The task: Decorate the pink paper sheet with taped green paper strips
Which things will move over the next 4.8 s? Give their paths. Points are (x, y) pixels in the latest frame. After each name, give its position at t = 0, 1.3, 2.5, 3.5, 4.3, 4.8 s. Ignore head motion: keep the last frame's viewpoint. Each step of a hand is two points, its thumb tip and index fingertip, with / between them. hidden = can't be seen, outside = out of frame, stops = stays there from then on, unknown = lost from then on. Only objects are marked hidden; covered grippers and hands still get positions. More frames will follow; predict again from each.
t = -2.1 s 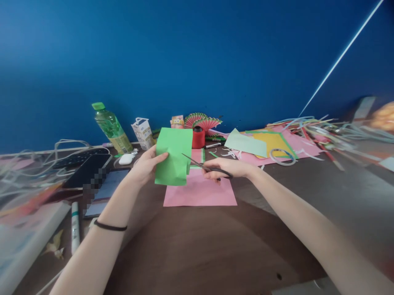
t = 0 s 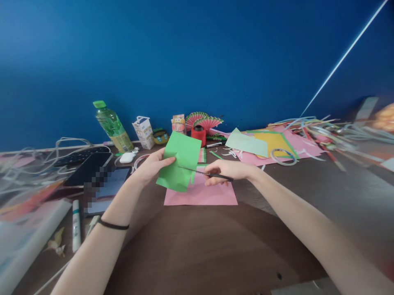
green paper sheet: (179, 161) hidden (182, 149) (241, 144) (233, 143) (233, 143)
black-handled scissors: (206, 174) (208, 170) (206, 189) (206, 189) (207, 190) (203, 193)
right hand: (206, 186)/(212, 183) (214, 181)/(210, 171) (207, 151)/(206, 148) (254, 146)/(254, 141) (217, 184)/(208, 185) (217, 191)/(208, 191)

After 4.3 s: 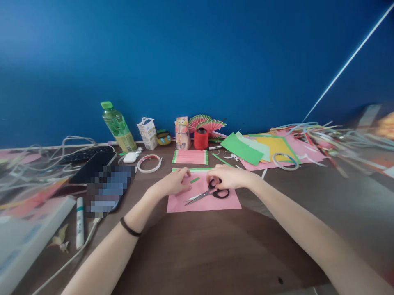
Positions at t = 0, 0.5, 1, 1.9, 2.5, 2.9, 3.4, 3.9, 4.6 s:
black-handled scissors: (209, 192) (206, 194) (237, 157) (245, 156) stops
short green paper strip: (195, 180) (195, 180) (193, 182) (191, 182) (184, 184) (178, 184) (178, 186) (180, 187) (180, 189)
long green paper strip: (224, 161) (224, 161) (224, 161) (221, 160) (220, 160) (221, 161) (221, 161) (203, 179) (193, 188)
left hand: (190, 187)/(191, 178) (189, 189)/(189, 180) (194, 177)/(187, 178) (193, 181)/(188, 182) (186, 182)/(180, 183) (177, 182)/(174, 184) (178, 186)/(175, 184) (181, 188)/(176, 185) (180, 189)/(175, 185)
right hand: (219, 186)/(211, 186) (219, 193)/(210, 192) (241, 163)/(234, 160) (220, 159)/(221, 159) (222, 161)/(222, 161) (224, 162)/(224, 162) (224, 161)/(225, 163) (207, 180)/(202, 177) (196, 186)/(190, 188)

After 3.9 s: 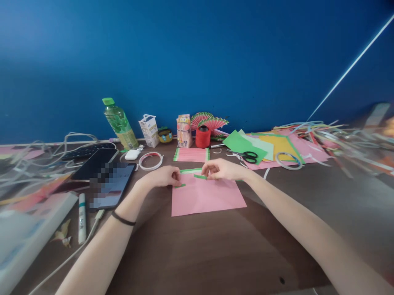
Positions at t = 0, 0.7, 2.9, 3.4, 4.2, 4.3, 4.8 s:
long green paper strip: (205, 178) (194, 186) (207, 184) stops
white tape roll: (151, 161) (151, 161) (151, 161) (151, 161) (161, 143) (174, 144) (203, 161)
right hand: (209, 179)/(204, 175) (198, 184)/(191, 186) (209, 165)/(201, 168) (210, 165)/(202, 168) (210, 163)/(202, 165) (209, 160)/(201, 159) (207, 155)/(202, 153)

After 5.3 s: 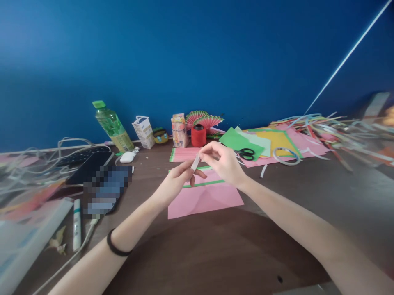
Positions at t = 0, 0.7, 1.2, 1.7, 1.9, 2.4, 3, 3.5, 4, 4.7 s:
white tape roll: (195, 163) (189, 166) (185, 160) (152, 169) (143, 171) stops
small piece of white tape: hidden hidden (192, 156) (187, 167) (186, 167) (184, 173) (180, 181) (181, 185) stops
left hand: (194, 171)/(202, 160) (188, 167)/(194, 173) (183, 160)/(183, 169) unknown
right hand: (201, 155)/(201, 156) (200, 161)/(199, 164) (202, 155)/(204, 159) (195, 165)/(193, 166) (196, 165)/(191, 166) (194, 170)/(188, 171) (195, 169)/(195, 172) (197, 175)/(192, 177) (197, 177)/(190, 180) (196, 180)/(187, 183)

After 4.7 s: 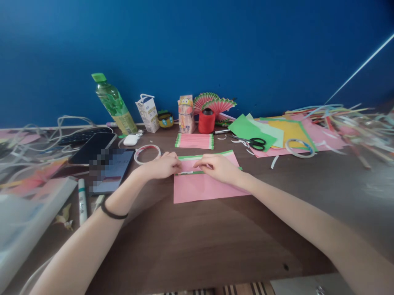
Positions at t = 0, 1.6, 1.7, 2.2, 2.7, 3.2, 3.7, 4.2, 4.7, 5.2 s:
short green paper strip: (182, 174) (182, 174) (182, 174) (183, 173) (188, 168) (190, 164) (191, 158) (192, 152) (196, 159) (196, 161)
small piece of white tape: (187, 173) (187, 173) (187, 173) (188, 173) (192, 167) (194, 164) (199, 157) (198, 158) (200, 160) (199, 161)
left hand: (180, 169)/(177, 174) (181, 169)/(180, 173) (181, 168)/(180, 173) (182, 167)/(180, 172) (187, 163)/(184, 169) (188, 168)/(188, 167) (189, 164)/(194, 155) (190, 157)/(191, 154) (196, 162)/(198, 161) (198, 163)/(200, 162)
right hand: (203, 166)/(193, 169) (200, 174)/(194, 174) (201, 174)/(194, 173) (201, 174)/(196, 169) (196, 165)/(196, 168) (199, 163)/(201, 167) (202, 155)/(204, 161) (203, 155)/(208, 161) (200, 162)/(207, 166) (201, 162)/(206, 165)

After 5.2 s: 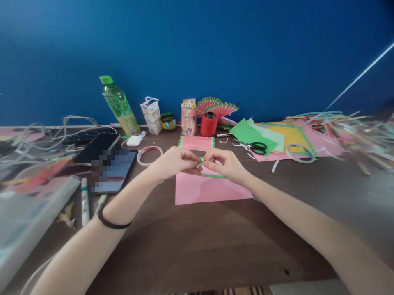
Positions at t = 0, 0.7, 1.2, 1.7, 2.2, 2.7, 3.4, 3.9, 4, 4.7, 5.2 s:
short green paper strip: (201, 162) (200, 164) (200, 163) (202, 162) (202, 162) (202, 162) (199, 161) (200, 160) (199, 161) (190, 168) (193, 164)
long green paper strip: (212, 175) (212, 175) (212, 175) (212, 175) (212, 175) (212, 175) (212, 175) (212, 175) (212, 175) (201, 170) (213, 161)
small piece of white tape: (202, 163) (202, 164) (201, 163) (202, 162) (203, 162) (202, 163) (199, 161) (200, 160) (199, 161) (193, 169) (194, 164)
left hand: (201, 165)/(203, 164) (200, 165)/(203, 164) (200, 164)/(203, 165) (200, 167)/(202, 163) (201, 167)/(202, 163) (202, 168)/(202, 164) (192, 166)/(195, 168) (198, 165)/(198, 168) (195, 165)/(195, 169) (192, 169)/(190, 171) (193, 165)/(193, 166)
right hand: (204, 164)/(208, 167) (204, 163)/(208, 167) (205, 163)/(208, 166) (206, 161)/(209, 166) (207, 159)/(210, 164) (205, 159)/(205, 164) (203, 164)/(205, 165) (201, 163)/(203, 166) (199, 165)/(201, 166) (204, 169)/(202, 173) (209, 160)/(206, 158)

